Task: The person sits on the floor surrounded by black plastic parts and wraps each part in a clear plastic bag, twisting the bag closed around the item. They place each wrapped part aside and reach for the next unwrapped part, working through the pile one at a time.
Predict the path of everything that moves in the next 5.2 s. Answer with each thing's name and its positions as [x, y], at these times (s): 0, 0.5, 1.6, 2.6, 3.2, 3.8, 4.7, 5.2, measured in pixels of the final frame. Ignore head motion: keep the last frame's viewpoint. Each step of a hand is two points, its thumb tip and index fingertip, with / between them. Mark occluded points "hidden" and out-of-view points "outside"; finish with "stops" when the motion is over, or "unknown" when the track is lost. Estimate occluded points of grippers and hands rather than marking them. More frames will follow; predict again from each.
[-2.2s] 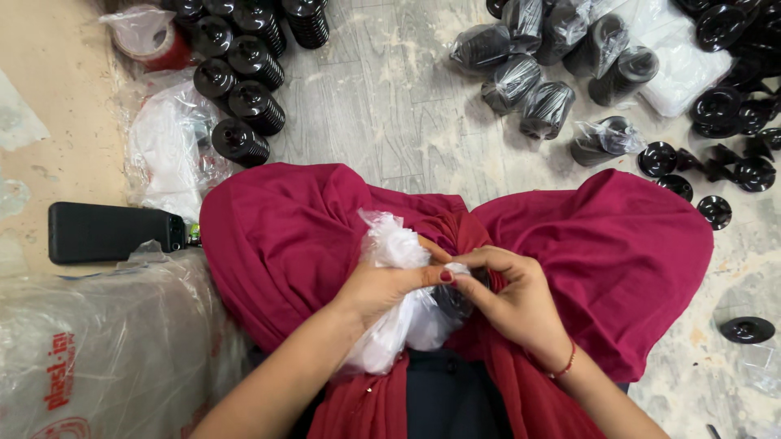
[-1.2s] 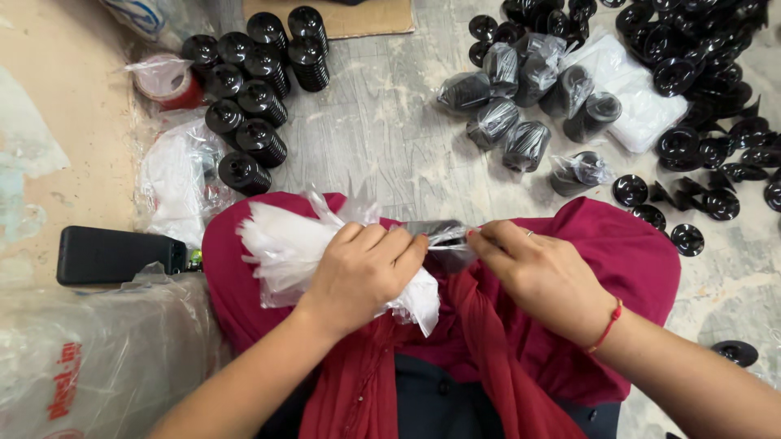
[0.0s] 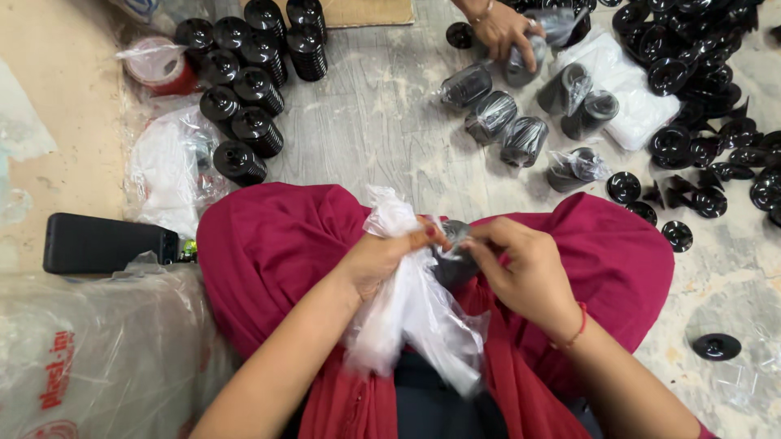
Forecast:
bunch of clear plastic bags: [400, 299] [409, 318] [387, 317] [366, 298] [374, 302] [370, 312] [354, 314] [354, 311]
bagged stack of black plastic discs: [454, 254] [461, 285] [457, 285] [448, 296] [441, 297] [432, 298] [413, 298] [412, 301]
left hand: [430, 230]/[439, 236] [451, 274]/[457, 261] [428, 277]/[431, 265] [429, 284]/[431, 276] [424, 312]/[438, 298] [416, 292]/[426, 284] [400, 293]/[408, 288] [402, 296]/[414, 288]
right hand: [472, 247]/[471, 238] [471, 271]/[464, 269] [444, 287]/[450, 257] [454, 290]/[440, 269] [460, 280]/[451, 271] [449, 291]/[448, 296] [425, 285]/[414, 266] [424, 282]/[422, 272]

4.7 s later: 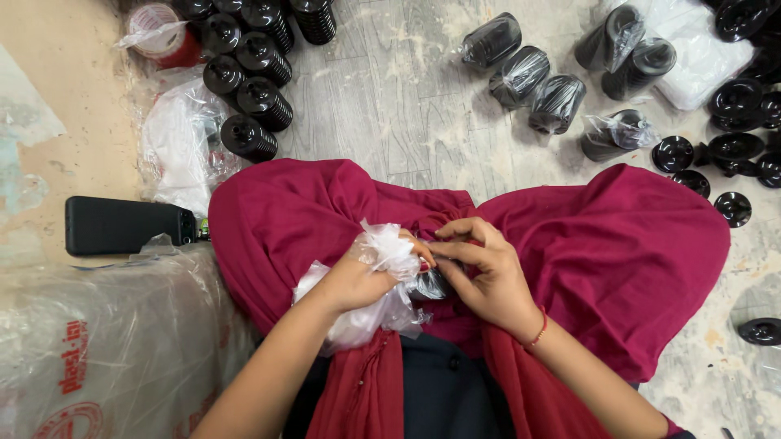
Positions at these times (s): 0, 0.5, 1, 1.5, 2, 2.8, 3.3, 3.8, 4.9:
bunch of clear plastic bags: [370, 293] [369, 291] [371, 289] [371, 286] [325, 280] [351, 285] [336, 289] [333, 291] [315, 278]
bagged stack of black plastic discs: [430, 278] [429, 281] [432, 279] [426, 273] [431, 260] [415, 265] [415, 265] [411, 269] [431, 271]
left hand: [416, 272]/[425, 266] [418, 276]/[431, 268] [413, 282]/[430, 272] [411, 257]/[413, 247] [406, 273]/[409, 250] [385, 251]/[390, 243] [394, 267]/[390, 245] [384, 272]/[381, 245] [395, 271]/[400, 260]
right hand: [442, 265]/[430, 245] [441, 261]/[438, 251] [442, 260]/[436, 252] [427, 272]/[431, 264] [410, 271]/[418, 244] [400, 264]/[392, 238] [406, 252]/[404, 245] [405, 255]/[401, 255] [442, 243]/[439, 239]

